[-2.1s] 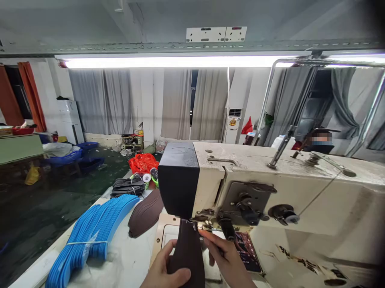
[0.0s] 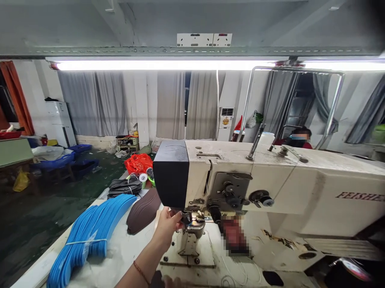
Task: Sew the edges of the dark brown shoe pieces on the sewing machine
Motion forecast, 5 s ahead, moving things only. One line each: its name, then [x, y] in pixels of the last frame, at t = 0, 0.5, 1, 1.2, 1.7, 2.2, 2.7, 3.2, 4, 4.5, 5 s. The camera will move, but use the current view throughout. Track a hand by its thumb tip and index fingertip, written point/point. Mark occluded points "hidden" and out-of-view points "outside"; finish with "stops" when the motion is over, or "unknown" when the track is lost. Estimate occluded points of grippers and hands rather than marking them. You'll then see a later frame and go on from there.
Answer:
dark brown shoe piece: [176, 214] [150, 211] [150, 215] stops
dark brown shoe piece: hidden hidden [182, 254] [183, 249] [181, 243] [180, 243] [179, 235] [187, 237] [183, 220] [169, 226] [173, 248]
small metal thread snips: hidden hidden hidden [209, 247] [213, 237] stops
left hand: [186, 209]/[181, 207] [149, 226]/[148, 214] [185, 240]/[183, 230] [185, 233]/[183, 222] [185, 251]/[187, 230] [184, 256]/[185, 231] [187, 232]/[183, 216] [193, 234]/[181, 220] [187, 221]/[183, 217] [189, 228]/[185, 232] [186, 238]/[184, 231]

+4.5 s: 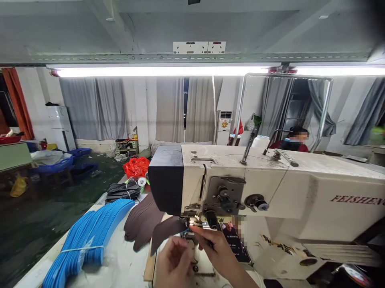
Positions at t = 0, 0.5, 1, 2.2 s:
dark brown shoe piece: [166, 230] [170, 253] [183, 248] [180, 234]
left hand: [186, 232]/[183, 237] [183, 243]/[181, 235] [185, 252]/[182, 240] [185, 229]/[175, 212]

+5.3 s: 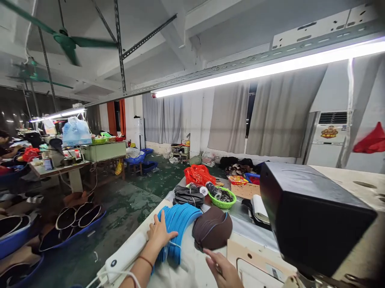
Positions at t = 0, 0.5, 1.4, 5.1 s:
stack of blue-and-brown shoe pieces: [179, 228] [180, 228] [179, 232] outside
left hand: [173, 232]/[162, 210] [173, 245]/[170, 216] [172, 248]/[170, 217] outside
right hand: [200, 251]/[197, 245] [187, 219]/[192, 209] [176, 220]/[193, 209] unknown

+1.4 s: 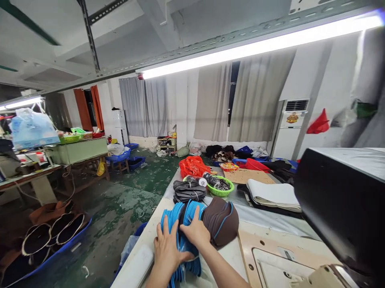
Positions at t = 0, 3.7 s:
stack of blue-and-brown shoe pieces: [191, 236] outside
left hand: [187, 257]/[177, 221] outside

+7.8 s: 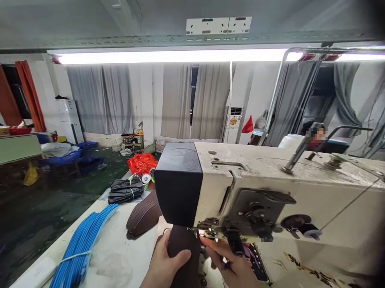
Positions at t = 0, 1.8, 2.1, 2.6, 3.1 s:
dark brown shoe piece: [183, 254] [158, 264] [163, 271] [189, 267] [185, 275]
left hand: [191, 249]/[187, 232] [190, 245]/[185, 252] [187, 242]/[187, 237] [198, 266]/[194, 249] outside/[187, 259]

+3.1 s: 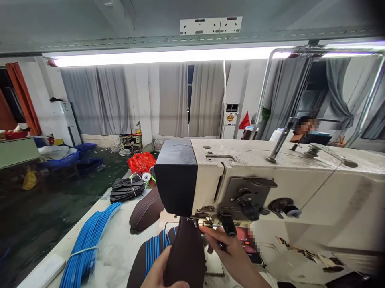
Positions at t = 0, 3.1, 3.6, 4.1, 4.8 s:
dark brown shoe piece: [186, 256] [145, 209] stops
dark brown shoe piece: hidden hidden outside [184, 265] [185, 257]
stack of blue-and-brown shoe pieces: [153, 258] [157, 272] [149, 261] stops
small metal thread snips: [221, 246] hidden hidden [230, 275] [221, 253]
left hand: [187, 282]/[187, 246] [145, 272]/[133, 243] [182, 279]/[181, 264] [186, 242]/[183, 237] [189, 233]/[188, 231]

